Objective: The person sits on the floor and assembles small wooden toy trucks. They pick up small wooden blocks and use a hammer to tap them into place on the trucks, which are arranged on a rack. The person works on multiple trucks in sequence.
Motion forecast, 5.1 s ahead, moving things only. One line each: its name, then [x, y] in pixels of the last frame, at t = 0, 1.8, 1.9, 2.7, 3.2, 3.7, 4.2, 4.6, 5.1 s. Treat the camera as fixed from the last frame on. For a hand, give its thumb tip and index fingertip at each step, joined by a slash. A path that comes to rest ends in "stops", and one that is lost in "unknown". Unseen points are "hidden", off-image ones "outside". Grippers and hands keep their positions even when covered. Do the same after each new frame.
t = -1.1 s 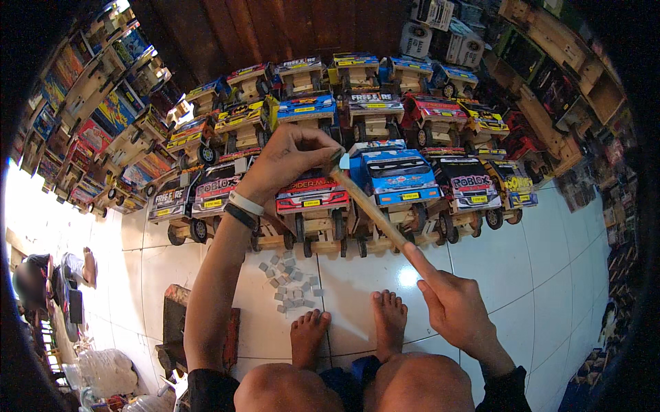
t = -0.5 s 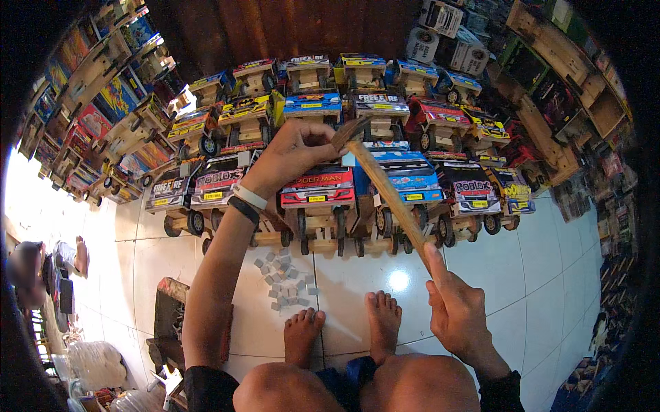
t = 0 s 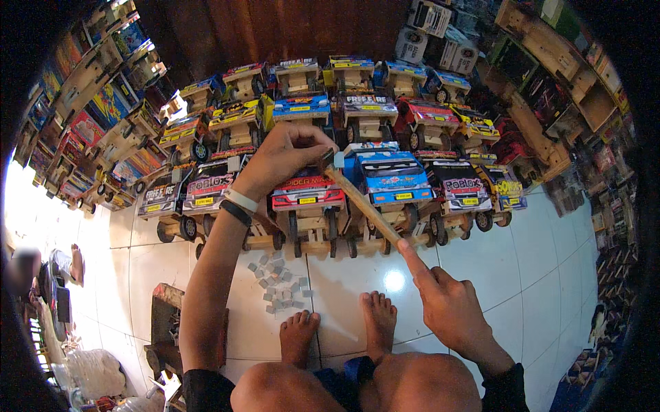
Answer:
wooden-handled hammer: [369, 210] [460, 229] [462, 229] [457, 229] [455, 231] [445, 220] [435, 222] [437, 221] [441, 219]
small grey block: hidden [323, 269] [330, 262] [415, 137] [420, 159] [420, 160] hidden hidden hidden
left hand: [328, 151]/[331, 153] [314, 262]/[319, 257] [322, 257]/[326, 251] [406, 138]/[410, 130] [411, 157]/[420, 155] [415, 159]/[420, 158] [413, 159]/[419, 156] stops
right hand: [423, 293]/[409, 241] [452, 305]/[467, 266] [452, 305]/[468, 266] [452, 300]/[468, 265] [449, 303]/[465, 266] [450, 296]/[467, 255] [446, 299]/[460, 257] [446, 299]/[461, 256] [449, 297]/[466, 255]

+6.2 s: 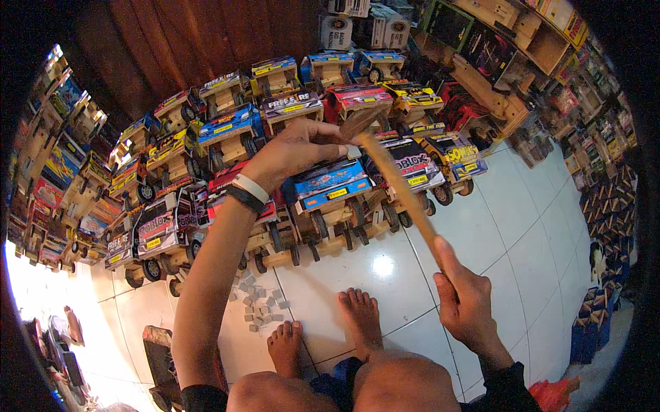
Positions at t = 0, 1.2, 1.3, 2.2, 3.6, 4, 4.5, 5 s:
wooden-handled hammer: [402, 192] [435, 142] [415, 145] [429, 149] [455, 186] [450, 197] [466, 203] [486, 216]
small grey block: hidden hidden hidden hidden hidden [232, 301] [239, 284] [417, 146]
left hand: [348, 151]/[354, 146] [309, 254]/[313, 231] [319, 256]/[321, 235] [338, 261]/[327, 237] [231, 307]/[229, 302] [231, 302]/[228, 298] [236, 289]/[233, 278] [413, 141]/[416, 136]
right hand: [432, 277]/[434, 232] [391, 218]/[396, 210] [382, 214]/[388, 206] [385, 210]/[389, 208] [417, 249]/[418, 245] [417, 252]/[417, 250] [438, 256]/[437, 249] [455, 268]/[457, 260]

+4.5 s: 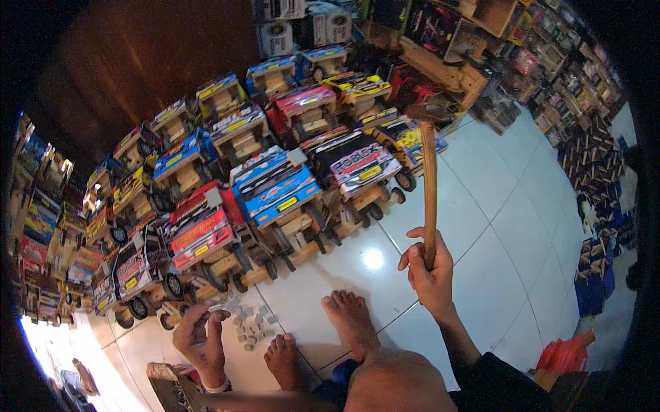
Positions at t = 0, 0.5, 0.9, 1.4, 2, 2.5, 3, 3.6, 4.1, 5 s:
wooden-handled hammer: [430, 185] [455, 194] [461, 200] [434, 195] [429, 182] [433, 174] [410, 183] [424, 177] [414, 179] [471, 182]
small grey block: [219, 308] [363, 138] [367, 134] [366, 139] [367, 138] [366, 138] [364, 133] [373, 134] stops
small grey block: hidden hidden hidden hidden hidden hidden hidden hidden [243, 342] [261, 295]
left hand: [217, 313]/[211, 303] [356, 134]/[360, 128] [366, 124]/[368, 129] [363, 131]/[364, 131] [362, 131]/[363, 131] [362, 131]/[364, 130] [365, 130]/[364, 129] [362, 136]/[362, 124] [242, 347]/[240, 345] [269, 302]/[264, 282]
right hand: [411, 245]/[409, 237] [433, 253]/[433, 245] [442, 259]/[442, 252] [440, 263]/[447, 225] [441, 258]/[452, 211] [444, 251]/[454, 206] [448, 249]/[444, 206] [451, 242]/[452, 199] [427, 253]/[431, 198] [473, 261]/[481, 223]

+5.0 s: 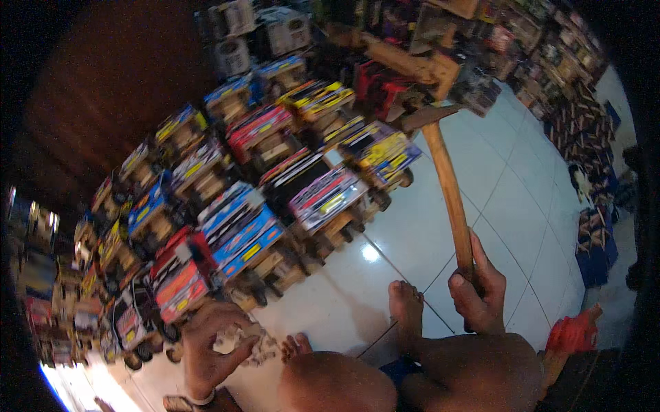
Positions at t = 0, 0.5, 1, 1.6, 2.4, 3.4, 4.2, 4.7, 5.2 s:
wooden-handled hammer: [451, 191] [460, 175] [442, 187] [418, 175] [417, 179] [416, 181] [450, 163] [464, 164] [447, 152]
small grey block: [245, 335] [383, 131] [383, 129] hidden hidden hidden [435, 170] stops
left hand: [255, 339]/[246, 323] [375, 133]/[387, 126] [374, 132]/[388, 128] [384, 131]/[387, 127] [382, 130]/[390, 128] [389, 131]/[389, 129] [381, 135]/[406, 111] [247, 360]/[246, 359] [356, 320]/[359, 320]
right hand: [457, 277]/[465, 233] [468, 236]/[472, 204] [461, 247]/[463, 209] [454, 242]/[454, 196] [452, 246]/[453, 197] [458, 249]/[456, 196] [469, 232]/[474, 191] [459, 219]/[472, 188] [429, 212]/[446, 177]

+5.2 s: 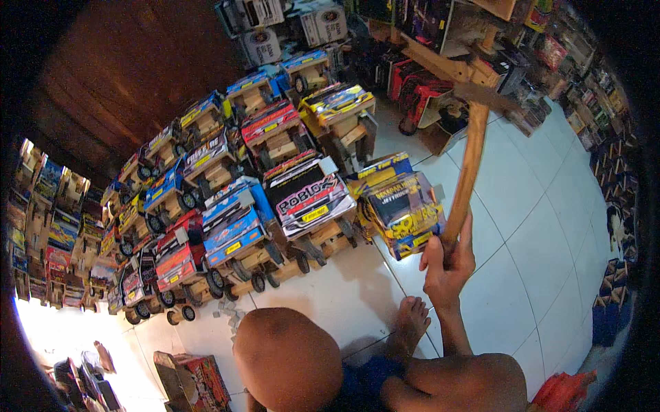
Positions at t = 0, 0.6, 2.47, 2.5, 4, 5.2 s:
wooden-handled hammer: [467, 175] [474, 123] [485, 171] [484, 169] [446, 149] [434, 233]
yellow Sonic toy truck: [400, 208] [392, 160] [391, 188] [391, 186] [378, 164] [383, 163]
left hand: [351, 323]/[354, 324] [408, 301]/[411, 304] [389, 266]/[399, 251] [388, 261]/[398, 245] [385, 236]/[375, 211] [276, 321]/[274, 317]
right hand: [433, 237]/[461, 202] [439, 165]/[465, 130] [445, 199]/[479, 174] [443, 194]/[475, 170] [421, 177]/[457, 148] [428, 241]/[450, 216]

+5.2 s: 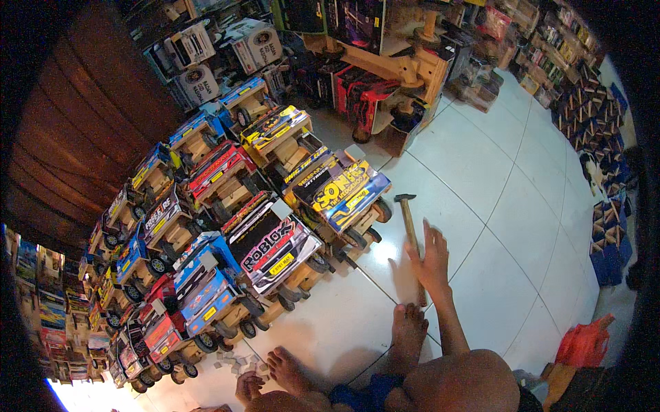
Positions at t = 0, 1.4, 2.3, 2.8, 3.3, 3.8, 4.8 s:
wooden-handled hammer: [411, 239] [412, 260] [415, 238] [424, 239] [421, 239] [421, 228] [356, 117]
small grey block: hidden [253, 384] [194, 392] [243, 145] [271, 99] [280, 102] [285, 106]
left hand: [277, 358]/[274, 354] [260, 390]/[250, 382] [204, 385]/[184, 372] [247, 153]/[251, 134] [260, 98]/[256, 101] [280, 95]/[281, 101] [281, 97]/[280, 104]
right hand: [407, 247]/[424, 217] [409, 208]/[411, 191] [421, 268]/[425, 260] [436, 276]/[433, 274] [432, 276]/[430, 275] [432, 262]/[429, 261] [424, 184]/[412, 146]

